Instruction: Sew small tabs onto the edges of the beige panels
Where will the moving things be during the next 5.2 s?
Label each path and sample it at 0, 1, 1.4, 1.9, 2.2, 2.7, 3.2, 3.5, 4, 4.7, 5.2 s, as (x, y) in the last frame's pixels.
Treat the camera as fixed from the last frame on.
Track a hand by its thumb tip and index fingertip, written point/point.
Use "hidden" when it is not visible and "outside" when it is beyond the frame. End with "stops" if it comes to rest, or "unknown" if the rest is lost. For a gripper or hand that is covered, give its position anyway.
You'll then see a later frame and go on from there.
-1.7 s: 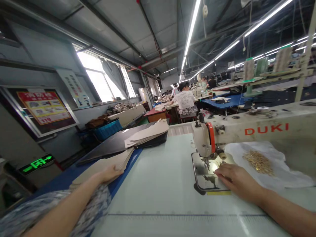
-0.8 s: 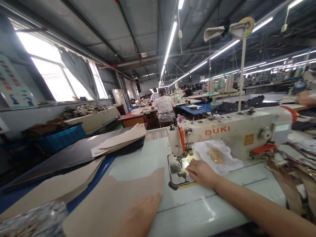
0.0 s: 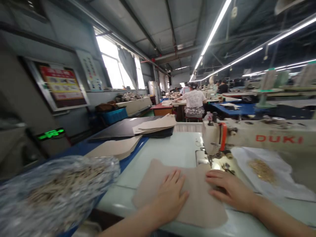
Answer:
beige panel: (179, 195) (177, 178) stops
small beige tab: hidden hidden (89, 158) (205, 169) (210, 165) (212, 166) (210, 167) (209, 168) (211, 168) (213, 168) (209, 166)
small gold ring: hidden hidden hidden hidden hidden hidden hidden hidden (244, 154) (227, 166) (213, 166)
left hand: (186, 193)/(185, 177) (82, 172)/(79, 181) (90, 158)/(95, 161) (205, 169)/(204, 171) (207, 168)/(208, 165) (212, 164)/(209, 167) (212, 168)/(209, 170) (211, 169)/(207, 173) (213, 168)/(210, 171) (212, 168)/(210, 170) (210, 165)/(207, 167)
right hand: (211, 192)/(204, 182) (211, 200)/(201, 180) (211, 199)/(201, 179) (213, 171)/(207, 169) (215, 167)/(212, 166) (213, 167)/(211, 165) (245, 157)/(240, 157) (249, 159)/(246, 160) (248, 157)/(243, 157) (228, 166)/(227, 167) (213, 168)/(214, 166)

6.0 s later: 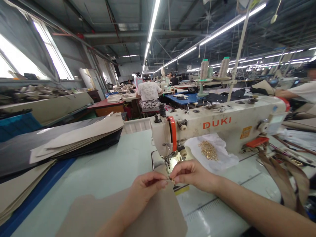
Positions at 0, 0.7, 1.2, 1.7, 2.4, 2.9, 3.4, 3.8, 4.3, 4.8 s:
beige panel: (123, 219) (123, 219) (123, 219) (123, 219) (123, 219) (123, 219) (123, 219) (123, 219) outside outside
small gold ring: (170, 178) (167, 177) (168, 179) (167, 184) (170, 178) (169, 177) (169, 177) (170, 180) (172, 179) (166, 180)
left hand: (168, 182)/(168, 184) (166, 178)/(166, 182) (170, 178)/(167, 179) (163, 186)/(162, 185) (168, 180)/(165, 179) (165, 179)/(162, 179) (167, 180)/(168, 181) (167, 182)/(169, 185) (163, 195)/(165, 170) (161, 194)/(166, 182)
right hand: (174, 183)/(172, 178) (168, 179)/(169, 177) (168, 180)/(170, 177) (168, 190)/(168, 185) (171, 180)/(172, 181) (168, 180)/(169, 179) (169, 181)/(170, 182) (171, 182)/(172, 185) (174, 182)/(176, 183) (170, 186)/(170, 188)

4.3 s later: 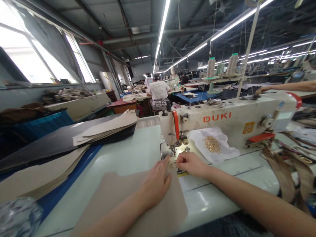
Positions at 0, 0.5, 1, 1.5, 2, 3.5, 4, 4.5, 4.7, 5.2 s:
left hand: (168, 175)/(170, 157) (167, 174)/(171, 166) (170, 167)/(171, 173) (169, 167)/(171, 171) (170, 167)/(172, 171) (171, 167)/(173, 171) (173, 167)/(174, 171) (173, 166)/(175, 170) (173, 166)/(175, 170) (172, 169)/(177, 169)
right hand: (177, 167)/(179, 167) (174, 169)/(174, 171) (173, 169)/(175, 169) (173, 166)/(175, 169) (177, 166)/(177, 169) (176, 180)/(178, 181) (176, 181)/(178, 183) (176, 181)/(177, 183) (176, 180)/(177, 182) (176, 176)/(179, 178)

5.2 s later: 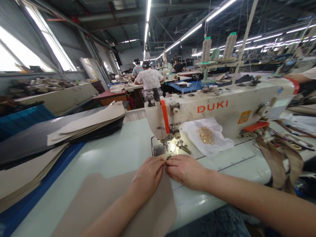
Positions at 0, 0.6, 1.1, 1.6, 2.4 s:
beige panel: (118, 204) (125, 190) (126, 184) (126, 182) (125, 185)
small beige tab: (165, 163) (168, 154) (167, 148) (166, 148) (167, 151)
left hand: (163, 166)/(168, 165) (167, 156)/(171, 155) (165, 150)/(168, 150) (165, 150)/(168, 149) (164, 153)/(168, 151)
right hand: (167, 173)/(171, 175) (170, 164)/(172, 164) (169, 157)/(170, 158) (169, 157)/(170, 157) (170, 165)/(171, 164)

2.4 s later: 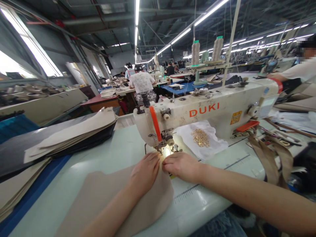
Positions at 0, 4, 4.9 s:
beige panel: (16, 184) outside outside
left hand: (159, 161)/(163, 158) (14, 205)/outside (156, 213)/(154, 208)

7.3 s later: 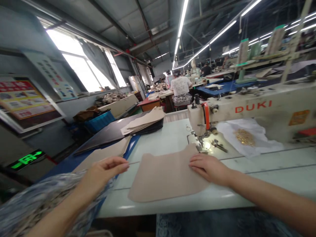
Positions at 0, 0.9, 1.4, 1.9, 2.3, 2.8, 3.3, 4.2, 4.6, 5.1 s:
beige panel: (168, 175) (168, 153) stops
small beige tab: (128, 163) (197, 146) (201, 150) (201, 149) (201, 148) (201, 149) (199, 148) (195, 146) (198, 148) (198, 147)
small gold ring: hidden hidden hidden hidden (232, 133) (210, 146) (203, 147) (199, 145) stops
left hand: (130, 164)/(127, 165) (198, 149)/(196, 150) (199, 149)/(198, 151) (200, 149)/(198, 151) (199, 149)/(198, 150) (199, 149)/(198, 149) (198, 148)/(198, 150) (194, 148)/(195, 150) (198, 150)/(199, 153) (197, 149)/(198, 153)
right hand: (194, 166)/(188, 167) (199, 149)/(196, 149) (235, 130)/(234, 131) (231, 130)/(231, 130) (229, 134)/(228, 134) (211, 145)/(212, 145) (204, 147)/(204, 147) (200, 147)/(198, 145) (203, 147)/(198, 146) (203, 146)/(198, 147)

